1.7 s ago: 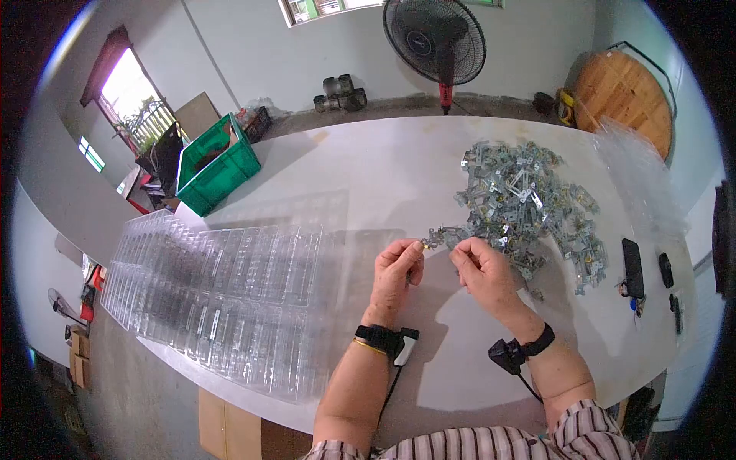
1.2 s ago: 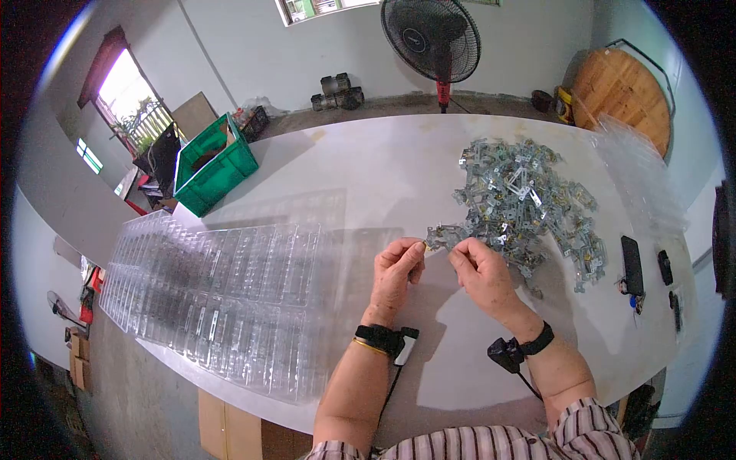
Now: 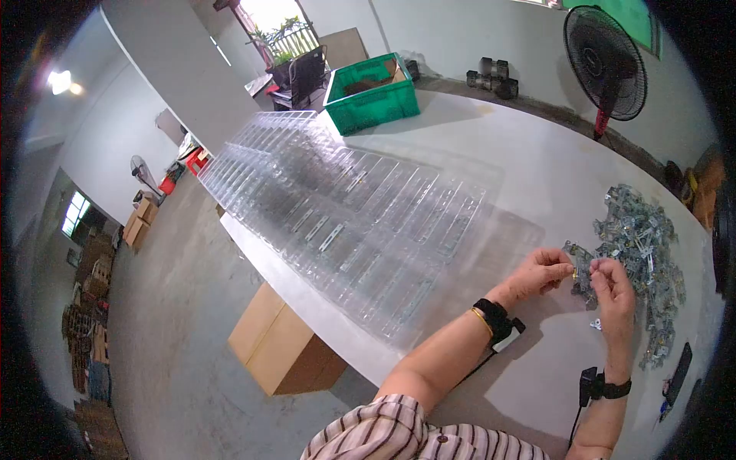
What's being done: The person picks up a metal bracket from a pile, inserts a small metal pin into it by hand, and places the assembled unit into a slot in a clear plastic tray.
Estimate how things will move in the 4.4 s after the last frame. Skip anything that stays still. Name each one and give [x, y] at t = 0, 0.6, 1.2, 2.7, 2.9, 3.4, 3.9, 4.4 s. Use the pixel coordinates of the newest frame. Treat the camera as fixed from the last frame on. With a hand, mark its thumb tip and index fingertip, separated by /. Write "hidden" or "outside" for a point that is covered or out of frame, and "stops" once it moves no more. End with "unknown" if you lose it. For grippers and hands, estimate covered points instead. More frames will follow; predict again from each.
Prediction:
silver metal bracket: [572, 270] [574, 260] [572, 254] [573, 271] [574, 276] [580, 283] [562, 271] [567, 265]
left hand: [573, 269]/[568, 275] [551, 233]/[572, 247] [562, 248]/[576, 242] [570, 268]/[571, 271] [574, 272]/[574, 276] [578, 283]/[580, 285] [568, 260]/[572, 269] [567, 259]/[572, 263]

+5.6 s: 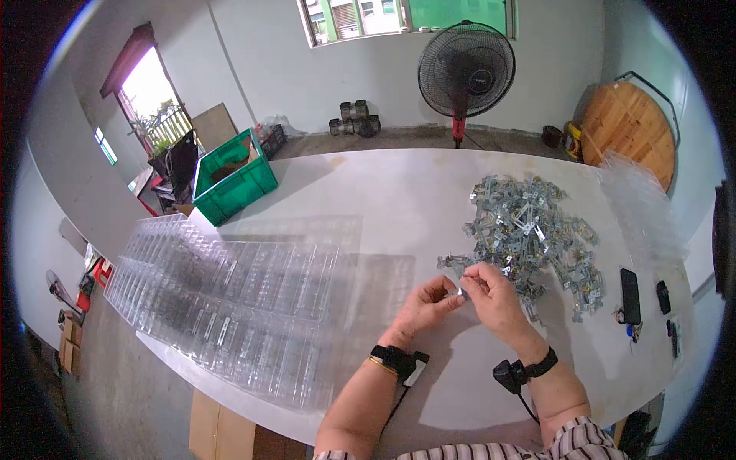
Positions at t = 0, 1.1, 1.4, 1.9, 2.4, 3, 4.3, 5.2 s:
silver metal bracket: [457, 293] [451, 267] [452, 268] [453, 269] [426, 263] [420, 274] hidden hidden
thin metal pin: [460, 277] [463, 272] [459, 280] [455, 288] [433, 318] [429, 333] [429, 328] [428, 326]
left hand: [462, 299]/[455, 298] [447, 286]/[451, 270] [449, 288]/[448, 267] [449, 288]/[448, 269] [427, 272]/[422, 269] [423, 281]/[417, 282] [235, 262]/[227, 261] [227, 266]/[227, 264]
right hand: [466, 280]/[469, 276] [475, 275]/[477, 271] [467, 285]/[468, 281] [461, 290]/[466, 291] [438, 315]/[442, 323] [434, 332]/[442, 339] [438, 327]/[442, 333] [436, 326]/[440, 332]

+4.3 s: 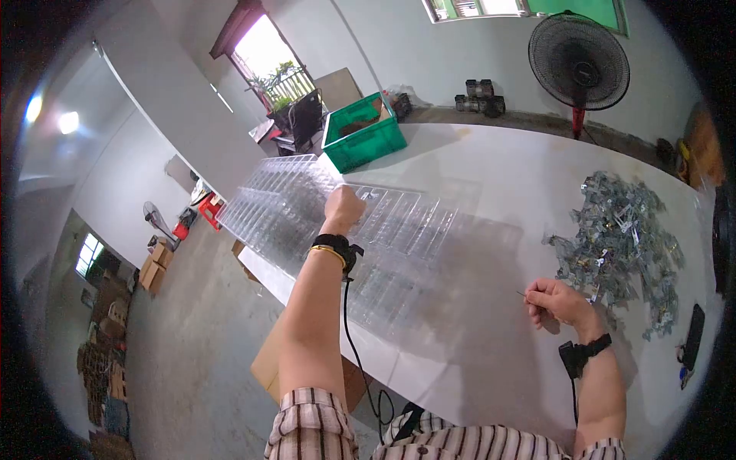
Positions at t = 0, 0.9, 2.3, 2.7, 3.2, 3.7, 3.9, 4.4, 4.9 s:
left hand: [361, 201]/[352, 200] [350, 205]/[350, 204] [307, 245]/[324, 234] [310, 246]/[330, 241] [291, 244]/[303, 226] [295, 248]/[309, 233] [297, 249]/[308, 233] [318, 228]/[333, 211] [349, 225]/[367, 215]

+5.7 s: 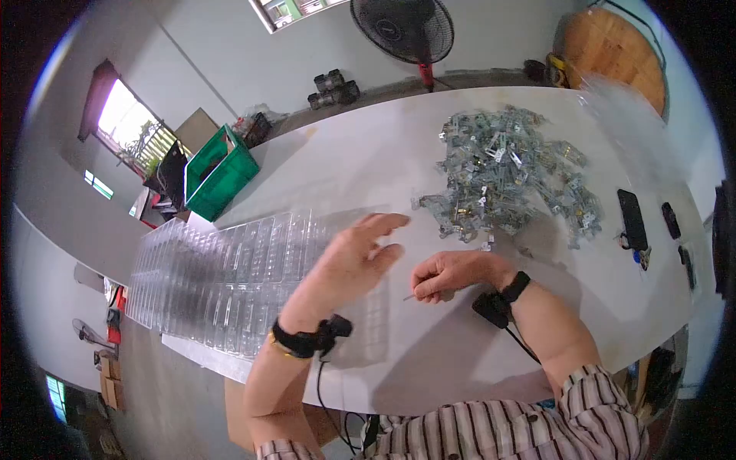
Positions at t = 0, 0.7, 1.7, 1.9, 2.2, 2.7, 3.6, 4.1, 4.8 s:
silver metal bracket: hidden hidden hidden hidden [454, 179] [453, 178] [435, 201] [438, 197] [406, 217]
thin metal pin: [408, 297] [409, 337] [405, 333] stops
left hand: [395, 251]/[406, 219] [493, 233]/[484, 222] [478, 171]/[476, 172] [461, 172]/[454, 174] [453, 173]/[448, 182] [448, 170]/[444, 179] [418, 195]/[420, 203] [423, 188]/[424, 200] [387, 219]/[392, 224]
right hand: [418, 294]/[423, 298] [418, 334]/[421, 335] [411, 330]/[417, 332] [410, 330]/[416, 331] [410, 329]/[418, 330] [410, 328]/[418, 329] [411, 329]/[420, 331] stops

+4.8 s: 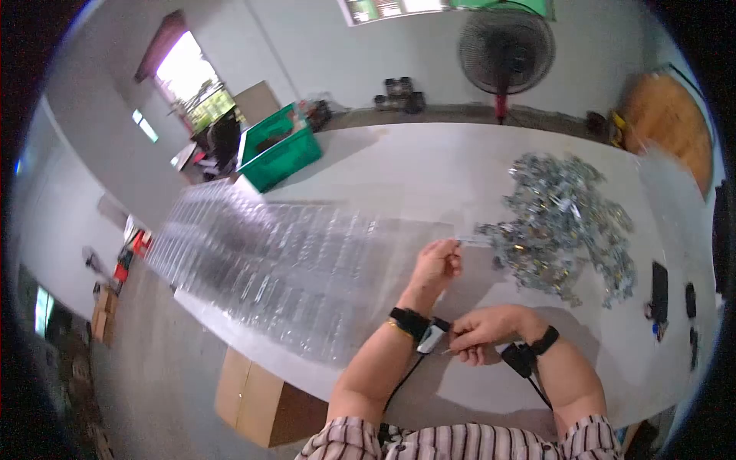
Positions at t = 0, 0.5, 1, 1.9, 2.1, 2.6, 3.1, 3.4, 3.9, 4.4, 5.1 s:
silver metal bracket: [470, 242] [467, 245] [472, 243] [493, 264] [490, 268] [482, 257] [479, 253] [478, 254] [478, 265] [480, 273] [471, 256]
thin metal pin: [445, 351] [445, 350] [499, 253] hidden hidden [505, 235] [493, 252] [493, 252] [489, 253] [490, 265] [490, 257]
left hand: [452, 238]/[455, 244] [450, 238]/[453, 246] [447, 239]/[453, 244] [468, 248]/[470, 250] [489, 268]/[491, 259] [479, 254]/[483, 266] [473, 248]/[481, 264] [473, 249]/[479, 263] [479, 260]/[478, 274] [483, 272]/[481, 283] [464, 248]/[469, 264]
right hand: [454, 350]/[459, 356] [451, 343]/[456, 350] [510, 252]/[506, 256] [518, 264]/[514, 269] [512, 266]/[508, 272] [510, 242]/[508, 246] [502, 256]/[501, 262] [499, 259]/[499, 262] [493, 261]/[492, 261] [496, 263]/[499, 267] [494, 265]/[494, 270]

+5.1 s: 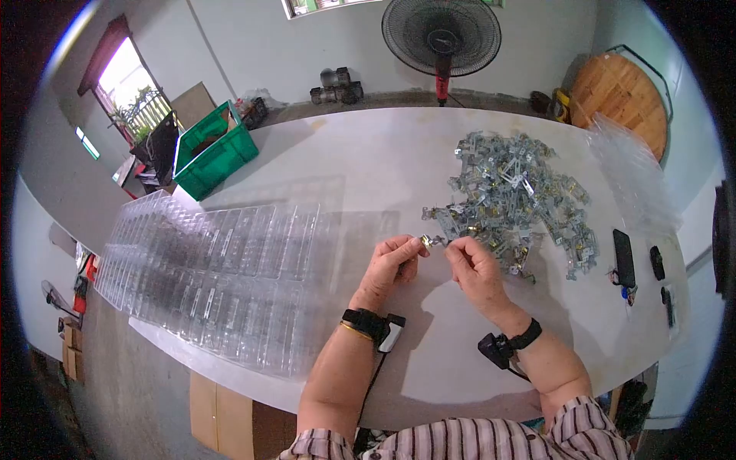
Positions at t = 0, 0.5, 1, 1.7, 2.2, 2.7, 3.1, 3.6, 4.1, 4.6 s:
silver metal bracket: [423, 244] [425, 243] [431, 252] [437, 266] [430, 255] [433, 237] [417, 236] [420, 257] [418, 258] [429, 259]
left hand: [416, 236]/[423, 252] [417, 239]/[423, 254] [426, 247]/[428, 262] [434, 260]/[432, 276] [421, 242]/[427, 266] [405, 230]/[429, 225] [407, 233]/[419, 217] [424, 246]/[430, 239] [428, 247]/[429, 244] [439, 261]/[436, 254]
right hand: [450, 250]/[450, 256] [450, 252]/[450, 256] [452, 252]/[449, 251] [456, 245]/[453, 252] [448, 258]/[449, 252] [471, 233]/[467, 235] [455, 246]/[451, 248] [449, 254]/[450, 257] unknown

